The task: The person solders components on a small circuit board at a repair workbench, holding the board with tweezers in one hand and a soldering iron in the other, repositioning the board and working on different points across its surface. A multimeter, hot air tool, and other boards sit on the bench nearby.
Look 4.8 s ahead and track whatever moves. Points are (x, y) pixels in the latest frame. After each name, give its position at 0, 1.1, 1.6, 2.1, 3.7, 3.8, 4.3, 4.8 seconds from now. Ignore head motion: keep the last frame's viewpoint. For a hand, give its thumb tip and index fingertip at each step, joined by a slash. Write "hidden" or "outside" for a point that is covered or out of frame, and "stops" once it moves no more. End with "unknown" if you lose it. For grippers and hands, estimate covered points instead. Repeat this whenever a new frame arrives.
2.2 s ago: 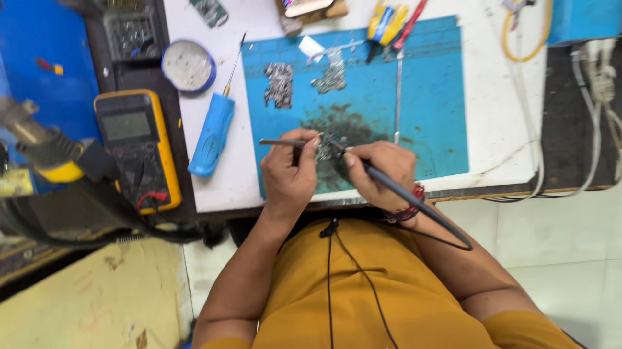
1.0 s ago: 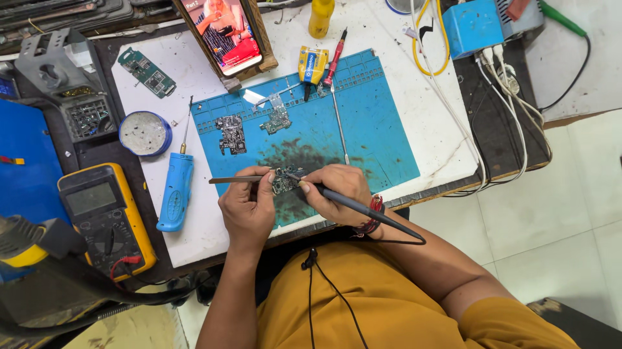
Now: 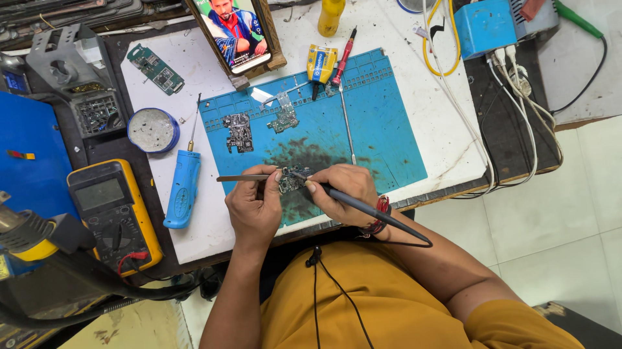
small dark circuit board: (293, 179) (287, 177) (286, 178) (284, 189) (283, 199) stops
metal tweezers: (251, 177) (240, 173) (238, 176) (232, 192) (226, 203) stops
dark grey corded soldering iron: (350, 201) (338, 195) (336, 197) (322, 213) (317, 224) (317, 225) (321, 223) (322, 222)
left hand: (278, 173)/(274, 169) (265, 167)/(263, 164) (264, 171)/(261, 167) (251, 188)/(247, 185) (246, 200)/(243, 198) stops
right hand: (310, 184)/(314, 182) (297, 179)/(303, 175) (296, 181)/(301, 178) (286, 196)/(290, 196) (283, 206)/(288, 209) (284, 206)/(288, 209) (289, 205)/(294, 209) (292, 203)/(298, 207)

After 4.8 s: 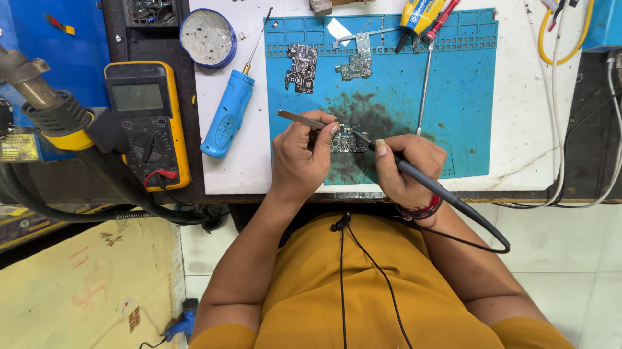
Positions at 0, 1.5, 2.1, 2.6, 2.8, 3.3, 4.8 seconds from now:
small dark circuit board: (348, 141) (354, 134) (361, 138) (361, 138) (361, 138) (361, 138) (368, 141)
metal tweezers: (309, 122) (323, 119) (322, 113) (321, 124) (321, 129) (320, 139) (332, 140)
dark grey corded soldering iron: (413, 173) (391, 149) (413, 157) (438, 167) (445, 161) (461, 164) (446, 166)
left hand: (334, 124)/(331, 121) (348, 123)/(344, 119) (353, 109)/(347, 105) (369, 27)/(356, 26) (368, 105)/(363, 89) (348, 130)/(343, 119) (359, 135)/(352, 136)
right hand: (382, 141)/(386, 148) (369, 130)/(386, 98) (391, 130)/(395, 110) (417, 142)/(433, 116) (426, 134)/(447, 112) (423, 141)/(422, 136) (405, 142)/(410, 145)

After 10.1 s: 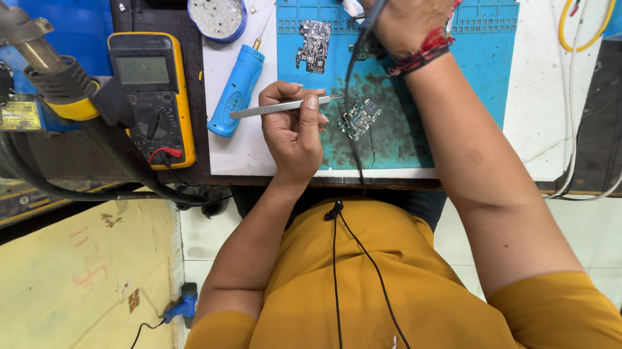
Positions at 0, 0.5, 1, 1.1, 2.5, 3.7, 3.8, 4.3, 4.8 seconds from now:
metal tweezers: (286, 107) (291, 104) (315, 108) (309, 110) (299, 101) (323, 101) (323, 101) (329, 67) (334, 12)
dark grey corded soldering iron: hidden hidden (434, 58) (418, 81) (437, 46) (432, 133) (431, 134) (441, 133) (450, 143)
left hand: (313, 98)/(298, 88) (320, 97)/(306, 87) (337, 103)/(329, 97) (335, 102)/(326, 96) (329, 92)/(319, 87) (349, 98)/(340, 97) (349, 98)/(340, 97) (353, 68)/(342, 68) (341, 19)/(339, 16)

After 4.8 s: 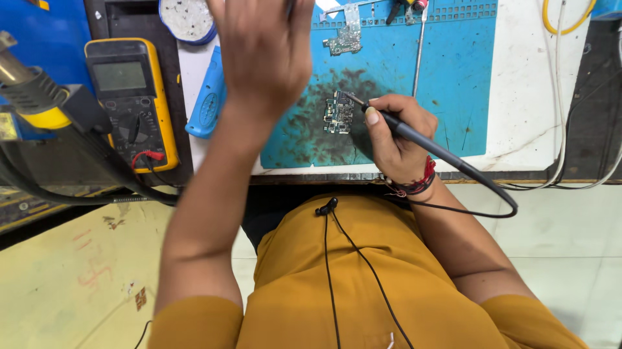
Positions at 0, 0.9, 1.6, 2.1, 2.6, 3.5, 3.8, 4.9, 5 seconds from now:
metal tweezers: (289, 10) (241, 120) (280, 120) (289, 124) stops
dark grey corded soldering iron: (415, 137) (377, 126) (404, 139) (394, 138) (390, 138) (389, 138) stops
left hand: (296, 17)/(295, 14) (280, 106)/(278, 90) (309, 113)/(305, 108) (315, 116)/(311, 112) stops
right hand: (372, 108)/(376, 101) (353, 109)/(375, 77) (356, 118)/(357, 114) (348, 116)/(349, 112) (347, 117)/(346, 112) stops

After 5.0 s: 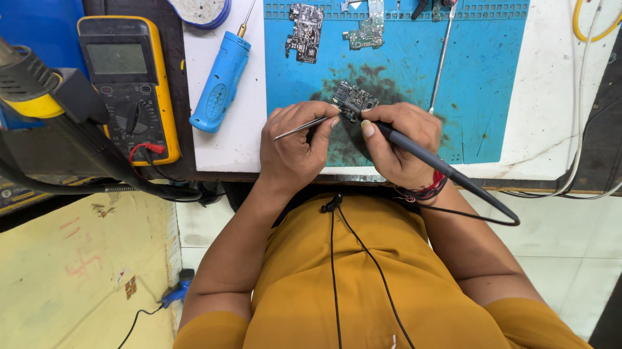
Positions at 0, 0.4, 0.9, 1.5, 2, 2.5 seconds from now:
metal tweezers: (306, 125) (306, 125) (305, 125) (292, 117) (308, 114) (307, 116)
dark grey corded soldering iron: (411, 145) (413, 145) (407, 142) (400, 133) (421, 146) (415, 146)
right hand: (368, 119)/(368, 114) (368, 120)/(369, 116) (377, 105)/(378, 91) (375, 109)/(396, 75) (378, 119)/(380, 119) (374, 119)/(378, 118)

